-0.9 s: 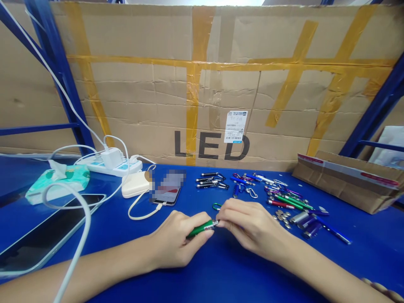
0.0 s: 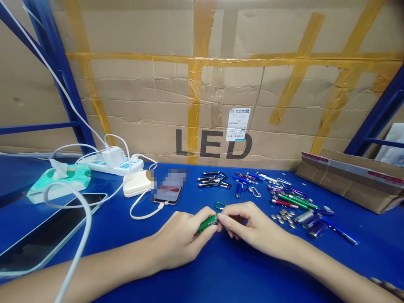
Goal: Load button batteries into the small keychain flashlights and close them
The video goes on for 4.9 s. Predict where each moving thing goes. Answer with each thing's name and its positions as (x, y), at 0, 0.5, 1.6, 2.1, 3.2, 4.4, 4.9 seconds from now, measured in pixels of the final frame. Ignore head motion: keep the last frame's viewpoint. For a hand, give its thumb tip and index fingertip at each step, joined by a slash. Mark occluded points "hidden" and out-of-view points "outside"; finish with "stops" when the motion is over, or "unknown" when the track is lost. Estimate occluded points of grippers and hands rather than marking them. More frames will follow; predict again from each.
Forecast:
green keychain flashlight: (207, 223) (210, 227) (195, 206) (190, 202) (193, 210) (206, 219) (208, 211)
green carabiner clip: (220, 206) (220, 206) (220, 206) (221, 208) (214, 216) (219, 203) (216, 209)
silver end cap with ring: (218, 219) (221, 226) (204, 197) (193, 192) (198, 199) (214, 213) (212, 218)
left hand: (214, 226)/(217, 228) (213, 229)/(214, 233) (204, 202)/(205, 204) (203, 196)/(196, 207) (207, 207)/(200, 214) (212, 217)/(211, 217) (210, 213)/(208, 236)
right hand: (216, 217)/(222, 233) (222, 224)/(223, 234) (224, 204)/(222, 201) (225, 211)/(223, 210) (219, 219)/(205, 201) (226, 207)/(219, 209) (223, 213)/(216, 210)

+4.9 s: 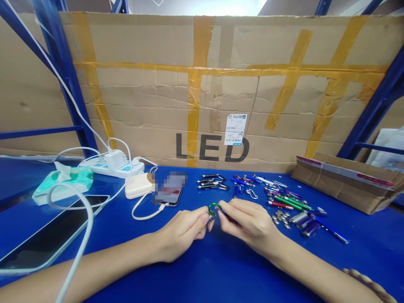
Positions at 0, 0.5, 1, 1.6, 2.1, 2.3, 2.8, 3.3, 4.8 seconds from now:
green keychain flashlight: (207, 210) (208, 205) (210, 201) (205, 190) stops
green carabiner clip: (215, 208) (214, 202) (228, 199) (221, 193) stops
red keychain flashlight: (280, 204) (280, 204) (280, 204) (280, 204) (280, 204) (280, 204) (270, 196) (233, 203) (207, 193)
silver end cap with ring: (211, 215) (208, 206) (221, 200) (214, 190) stops
left hand: (209, 213)/(208, 234) (206, 202)/(206, 221) (196, 204)/(199, 193) (200, 206)/(204, 204) (201, 204)/(204, 207) (201, 205)/(203, 208) (201, 206)/(203, 208) (205, 210)/(210, 198) (205, 196)/(207, 198)
right hand: (221, 212)/(215, 210) (220, 209)/(216, 214) (227, 201)/(229, 207) (216, 210)/(210, 202) (262, 191)/(262, 181) (276, 190)/(274, 188) (272, 202)/(266, 197) (227, 199)/(219, 200) (261, 216)/(252, 210)

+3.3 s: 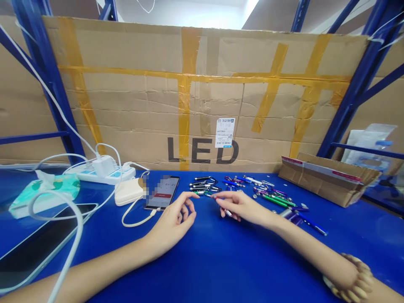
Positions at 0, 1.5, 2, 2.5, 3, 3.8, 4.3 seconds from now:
red keychain flashlight: (222, 205) (197, 196) (201, 206) (198, 201) (199, 204) (199, 209) (194, 197)
silver button battery: hidden hidden hidden hidden (216, 199) (208, 204) hidden
left hand: (196, 212)/(200, 200) (195, 199)/(197, 200) (201, 205)/(200, 203) (199, 204)/(189, 207) (201, 211)/(202, 205) (202, 212)/(207, 211) (201, 200)/(198, 205)
right hand: (216, 200)/(210, 202) (249, 215)/(241, 210) (233, 215)/(228, 211) (224, 218)/(225, 216) (218, 200)/(216, 200) (216, 208)/(207, 208) (232, 191)/(230, 192)

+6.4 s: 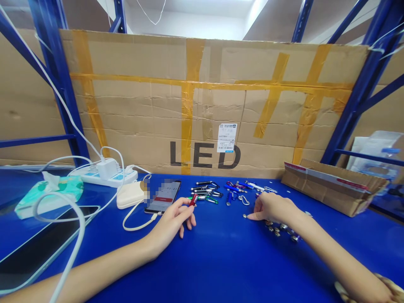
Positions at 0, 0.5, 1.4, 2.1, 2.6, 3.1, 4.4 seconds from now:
red keychain flashlight: (193, 201) (193, 201) (193, 201) (193, 201) (194, 204) (205, 218) (197, 216)
silver button battery: hidden hidden hidden (240, 212) (238, 211) (215, 203) hidden
left hand: (200, 205)/(196, 208) (200, 205)/(196, 208) (200, 204)/(196, 208) (200, 205)/(196, 208) (202, 206)/(198, 211) (208, 218)/(211, 226) (203, 218)/(205, 216)
right hand: (250, 215)/(258, 218) (246, 215)/(246, 212) (243, 213)/(243, 212) (242, 212)/(240, 212) (240, 211)/(238, 214) (218, 205)/(215, 206) (216, 222)/(208, 216)

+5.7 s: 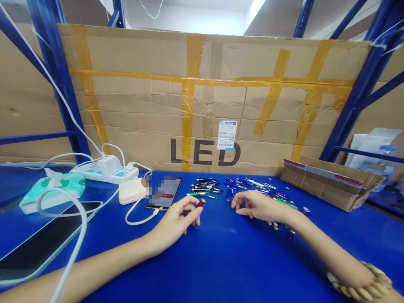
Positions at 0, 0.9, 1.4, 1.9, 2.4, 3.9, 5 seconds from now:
red keychain flashlight: (198, 205) (203, 214) (204, 214) (202, 210) (199, 208) (193, 204) (191, 213)
silver end cap with ring: hidden hidden hidden hidden hidden (247, 198) (224, 206)
silver button battery: hidden (210, 209) (209, 210) (206, 207) (203, 205) hidden hidden
left hand: (204, 206)/(202, 208) (209, 214)/(208, 224) (209, 212)/(209, 222) (208, 210)/(207, 219) (203, 210)/(201, 207) (200, 206)/(203, 201) (203, 212)/(210, 210)
right hand: (237, 212)/(233, 209) (215, 211)/(208, 209) (216, 211)/(208, 210) (212, 221)/(203, 211) (219, 204)/(217, 198) (248, 198)/(247, 198) (217, 213)/(220, 208)

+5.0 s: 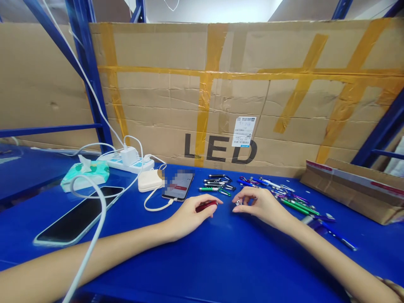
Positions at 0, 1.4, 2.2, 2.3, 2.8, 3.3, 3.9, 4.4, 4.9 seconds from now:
red keychain flashlight: (206, 205) (211, 213) (214, 222) (214, 222) (215, 218) (210, 210) (205, 201) stops
silver end cap with ring: (239, 203) (226, 214) (226, 225) (225, 226) (226, 220) (224, 209) (215, 196) (223, 197) (227, 210)
left hand: (217, 205)/(224, 204) (221, 215)/(226, 218) (220, 223)/(222, 228) (220, 224)/(217, 228) (220, 220)/(219, 224) (221, 211)/(220, 210) (215, 197)/(214, 194) (215, 200)/(219, 199) (214, 199)/(218, 199)
right hand: (231, 208)/(234, 204) (227, 215)/(226, 217) (225, 225)/(233, 232) (225, 225)/(233, 235) (225, 224)/(228, 233) (228, 217)/(229, 214) (286, 179)/(279, 175) (255, 189)/(250, 181) (254, 186)/(251, 189)

